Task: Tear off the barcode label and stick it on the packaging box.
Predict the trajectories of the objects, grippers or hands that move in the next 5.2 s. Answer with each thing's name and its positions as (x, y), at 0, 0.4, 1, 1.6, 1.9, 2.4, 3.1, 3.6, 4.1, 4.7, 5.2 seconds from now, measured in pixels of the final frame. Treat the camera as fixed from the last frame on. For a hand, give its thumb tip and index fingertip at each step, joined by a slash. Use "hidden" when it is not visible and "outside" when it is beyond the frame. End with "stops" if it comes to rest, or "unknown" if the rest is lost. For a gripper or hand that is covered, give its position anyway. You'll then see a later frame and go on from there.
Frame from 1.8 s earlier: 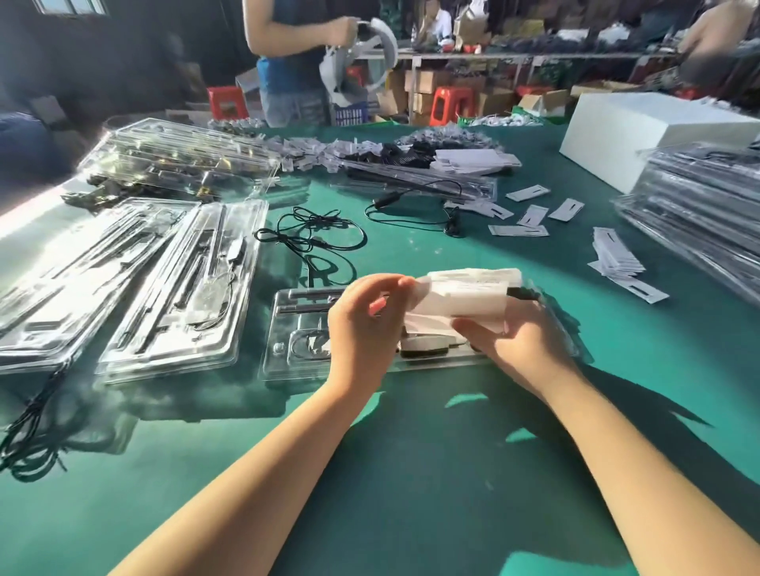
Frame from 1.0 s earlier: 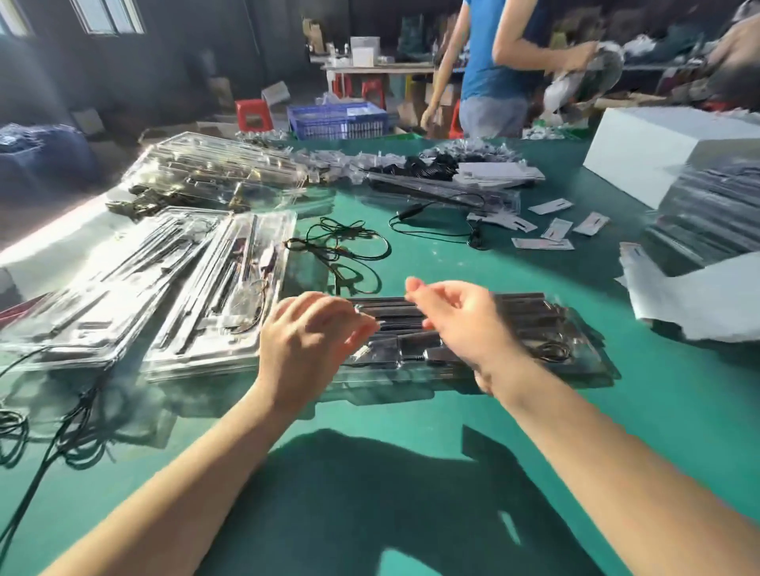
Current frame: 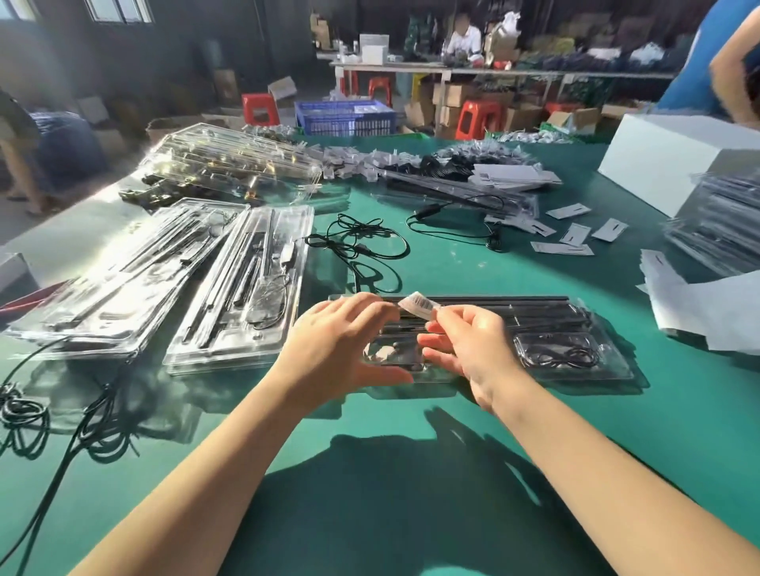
small barcode label: (418, 306) (425, 294) (416, 321) (412, 324) (413, 327) (405, 339) (418, 339) (418, 339) (397, 331) hidden hidden
clear plastic package with black rods: (481, 340) (485, 319) (488, 318) (488, 318) (488, 318) (488, 318) (488, 318) (480, 323) (488, 319) (480, 235) (492, 261)
left hand: (410, 370)/(390, 319) (407, 360)/(416, 342) (404, 323)/(393, 326) (404, 328)/(387, 332) (394, 324)/(386, 330) (384, 333)/(378, 343) (397, 362)/(406, 331) (404, 368)/(417, 327) (411, 357)/(422, 320) (441, 246)/(461, 255) (500, 281)/(477, 279)
right hand: (431, 309)/(429, 318) (440, 286)/(442, 306) (428, 314)/(428, 325) (425, 318)/(428, 330) (427, 322)/(427, 332) (421, 330)/(431, 341) (433, 351)/(435, 318) (556, 314)/(599, 311) (609, 302)/(580, 314) (550, 300)/(520, 259) (589, 305)/(563, 310)

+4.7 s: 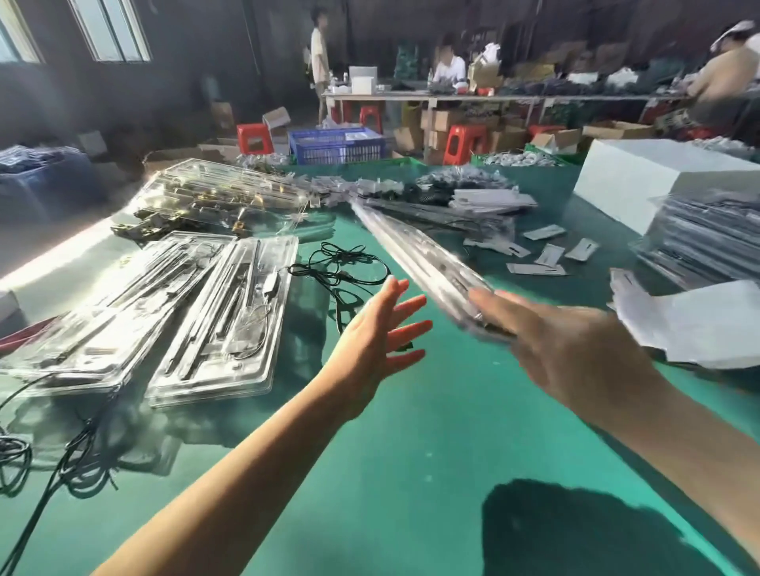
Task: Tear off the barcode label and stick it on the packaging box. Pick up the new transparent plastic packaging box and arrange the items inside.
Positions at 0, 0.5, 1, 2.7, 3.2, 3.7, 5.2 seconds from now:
clear plastic package with black rods: (430, 271) (450, 291) hidden hidden hidden hidden hidden
clear plastic package with black rods: (228, 315) (228, 315) (228, 315) (228, 315) (244, 283) (326, 118) (426, 350)
left hand: (401, 279)/(426, 285) (462, 308)/(445, 305) unknown
right hand: (504, 327)/(474, 289) (544, 329)/(524, 333) unknown

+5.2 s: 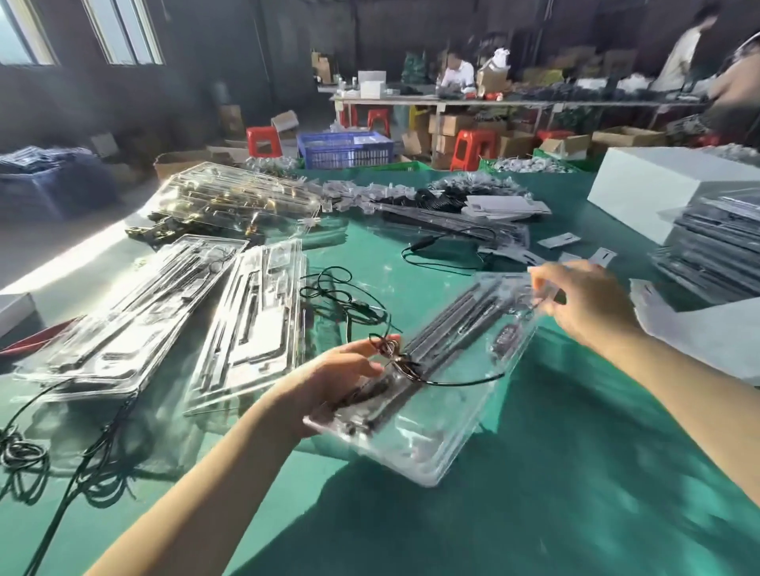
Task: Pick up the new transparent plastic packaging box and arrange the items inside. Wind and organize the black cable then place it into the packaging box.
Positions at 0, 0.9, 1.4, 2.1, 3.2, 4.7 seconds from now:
clear plastic package with black rods: (445, 362) (387, 339) (402, 336) stops
black cable with inline switch: (416, 368) (448, 331) (484, 393) (463, 370) (484, 368) (540, 344)
left hand: (382, 367)/(398, 340) (366, 359)/(341, 319) (503, 372)/(501, 343) (481, 325)/(483, 355) (493, 335)/(482, 345) (469, 360)/(476, 334)
right hand: (559, 305)/(530, 281) (454, 253)/(461, 246) (510, 277)/(487, 295) (494, 338)/(495, 332) (512, 362)/(519, 353) (540, 333)/(519, 335)

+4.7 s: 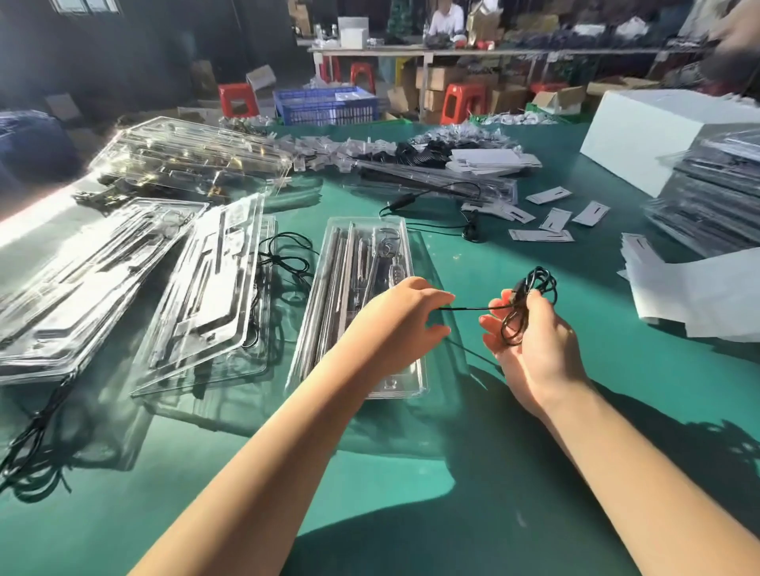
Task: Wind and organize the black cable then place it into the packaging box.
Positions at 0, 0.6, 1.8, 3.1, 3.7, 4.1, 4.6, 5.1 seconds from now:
clear plastic package with black rods: (360, 299) (360, 299) (360, 299) (360, 299) (391, 294) (439, 282) (441, 285) (433, 283)
black cable with inline switch: (525, 304) (454, 327) (449, 305) (456, 308) (495, 302) (530, 297) (468, 303) (430, 338)
left hand: (448, 324)/(455, 296) (439, 329)/(459, 285) (438, 316)/(434, 319) (445, 326)/(441, 320) (409, 391)/(430, 336) (441, 376)/(433, 373) (401, 307)/(398, 313) (397, 305)/(396, 313)
right hand: (525, 292)/(501, 295) (454, 308)/(447, 337) (441, 330)/(464, 306) (432, 313)/(437, 308) (473, 291)/(475, 295) (506, 291)/(505, 303) (460, 316)/(461, 296) (434, 328)/(434, 325)

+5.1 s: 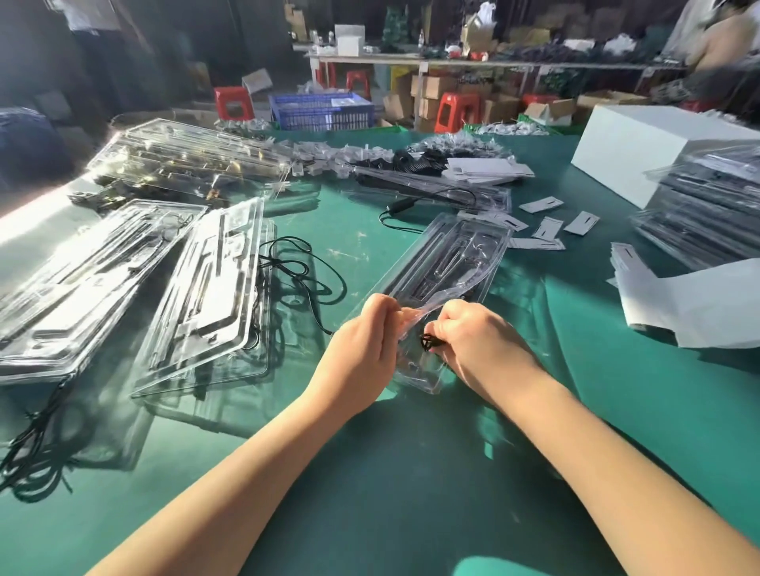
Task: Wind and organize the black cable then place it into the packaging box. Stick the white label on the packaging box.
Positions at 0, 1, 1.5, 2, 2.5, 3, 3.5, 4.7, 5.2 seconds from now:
clear plastic package with black rods: (437, 287) (433, 292) (400, 286) (399, 282) (397, 288) (394, 287) (396, 284) (386, 271) (388, 287)
black cable with inline switch: (432, 340) (431, 314) (431, 314) (431, 314) (431, 314) hidden hidden hidden (432, 298)
white label card: (536, 243) (536, 243) (536, 243) (546, 262) (507, 375) (436, 318) (419, 310) (409, 289) (447, 291)
left hand: (397, 308)/(395, 316) (432, 394)/(440, 336) (463, 368)/(456, 320) (456, 363)/(448, 354) (423, 363)/(426, 365) (413, 348)/(423, 361) (437, 361)/(429, 359) (434, 325)/(416, 290) (360, 280)/(356, 286)
right hand: (432, 332)/(432, 329) (459, 358)/(447, 342) (548, 260)/(534, 227) (530, 262)/(546, 260) (495, 362)/(489, 360) (444, 304)/(436, 302) (441, 311)/(434, 299) (448, 319)/(433, 327) (484, 323)/(468, 324)

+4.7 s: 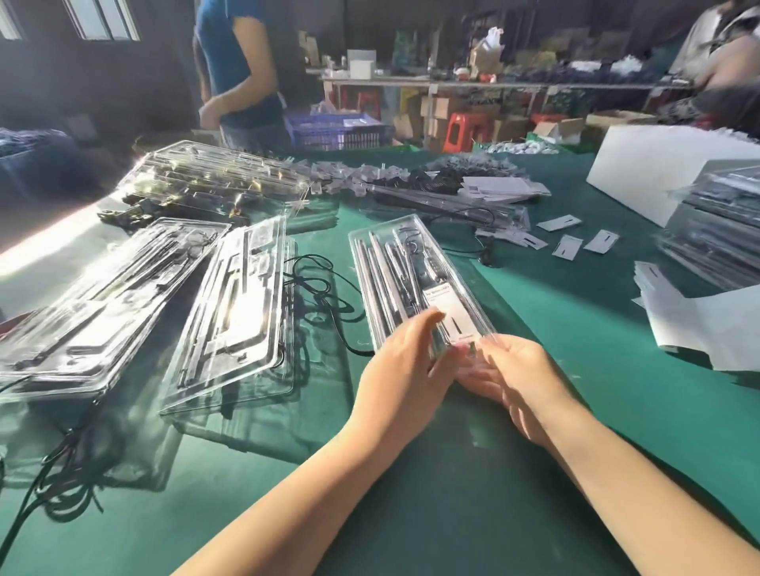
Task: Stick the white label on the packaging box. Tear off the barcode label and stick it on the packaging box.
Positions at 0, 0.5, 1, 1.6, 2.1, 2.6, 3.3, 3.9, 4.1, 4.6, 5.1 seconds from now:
white label backing paper strip: (703, 321) (703, 321) (703, 321) (703, 321) (703, 321) (703, 321) (703, 321) (728, 312) (720, 295) (485, 397) (474, 404)
clear plastic package with black rods: (413, 291) (415, 307) (386, 302) (395, 307) (503, 243) (509, 322) (479, 353) (486, 357) stops
black cable with inline switch: hidden (468, 320) (464, 318) (473, 322) hidden hidden (577, 352) (598, 359) (598, 359) (598, 359) hidden
white label card: (451, 314) (484, 315) (468, 309) (477, 311) (593, 232) hidden hidden hidden hidden hidden hidden
left hand: (461, 346)/(441, 310) (385, 300)/(379, 304) (377, 314)/(357, 325) (384, 316)/(368, 318) (401, 337)/(409, 302) (323, 322)/(325, 300) (451, 402)/(456, 356) (448, 378)/(461, 357) (484, 332)/(472, 299) (446, 327)/(452, 304) (452, 322)/(395, 256)
right hand: (473, 339)/(459, 347) (511, 344)/(495, 345) (502, 342)/(504, 336) (509, 350)/(514, 343) (660, 220)/(659, 216) (736, 327)/(729, 321) (649, 361)/(594, 334) (701, 287)/(702, 323) (621, 245)/(621, 237) (451, 377)/(434, 379) (505, 316)/(497, 312)

